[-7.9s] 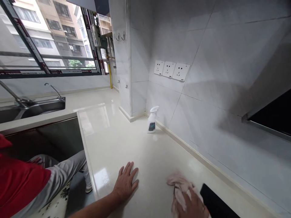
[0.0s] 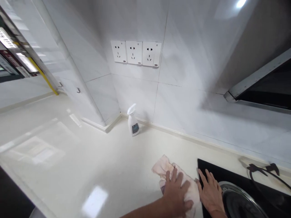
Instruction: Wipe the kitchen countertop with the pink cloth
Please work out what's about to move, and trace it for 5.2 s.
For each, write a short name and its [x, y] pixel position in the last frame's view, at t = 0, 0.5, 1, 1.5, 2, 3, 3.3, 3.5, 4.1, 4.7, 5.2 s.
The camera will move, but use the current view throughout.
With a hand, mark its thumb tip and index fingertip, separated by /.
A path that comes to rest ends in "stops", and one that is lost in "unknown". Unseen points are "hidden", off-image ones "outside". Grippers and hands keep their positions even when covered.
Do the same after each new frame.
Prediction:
pink cloth: [176, 182] [178, 167] [163, 149] [139, 161] [165, 177] [120, 160] [127, 190] [133, 189] [151, 175] [125, 165] [122, 174]
left hand: [192, 203]/[189, 182] [193, 179]/[190, 165] [173, 152]/[170, 144] [149, 162]/[148, 154] [176, 195]/[176, 176] [129, 158]/[127, 151] [137, 200]/[137, 185] [144, 201]/[144, 185] [160, 182]/[158, 168] [134, 163]/[132, 155] [131, 172]/[129, 163]

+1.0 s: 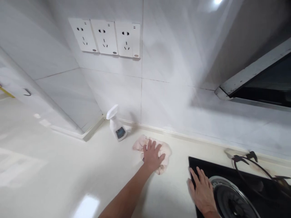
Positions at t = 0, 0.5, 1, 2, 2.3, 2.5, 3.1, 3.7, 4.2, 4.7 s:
pink cloth: [153, 153] [127, 172] [157, 184] [104, 174] [113, 212] [121, 208] [141, 185] [110, 179] [106, 191] outside
left hand: [164, 155]/[161, 146] [139, 171]/[137, 161] [169, 203]/[168, 181] [114, 170]/[112, 162] outside/[126, 202] outside/[134, 200] [152, 192]/[149, 176] [121, 174]/[119, 165] [118, 186]/[115, 175] outside/[118, 205]

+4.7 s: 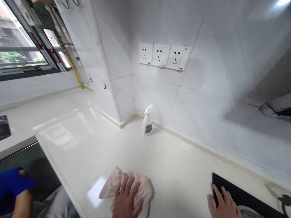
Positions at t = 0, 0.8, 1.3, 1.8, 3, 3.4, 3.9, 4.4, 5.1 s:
pink cloth: [128, 190] [144, 187] [153, 173] [155, 168] [162, 167] [153, 183] [150, 171] [167, 154] [187, 188]
left hand: [139, 197]/[140, 182] [153, 196]/[153, 180] [162, 178]/[162, 166] [164, 175]/[164, 164] [172, 173]/[170, 160] [162, 192]/[163, 177] [158, 174]/[158, 163] [177, 156]/[172, 147] [173, 189]/[174, 176]

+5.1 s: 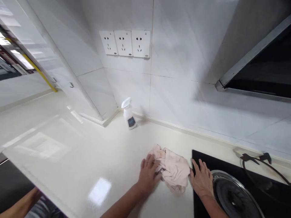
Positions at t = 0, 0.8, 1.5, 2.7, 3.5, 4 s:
pink cloth: [170, 168] [170, 168] [174, 156] hidden [174, 156] [168, 192]
left hand: [158, 172]/[159, 161] [142, 166]/[140, 156] stops
right hand: [192, 169]/[193, 160] [192, 168]/[193, 160] [182, 163]/[178, 155] unknown

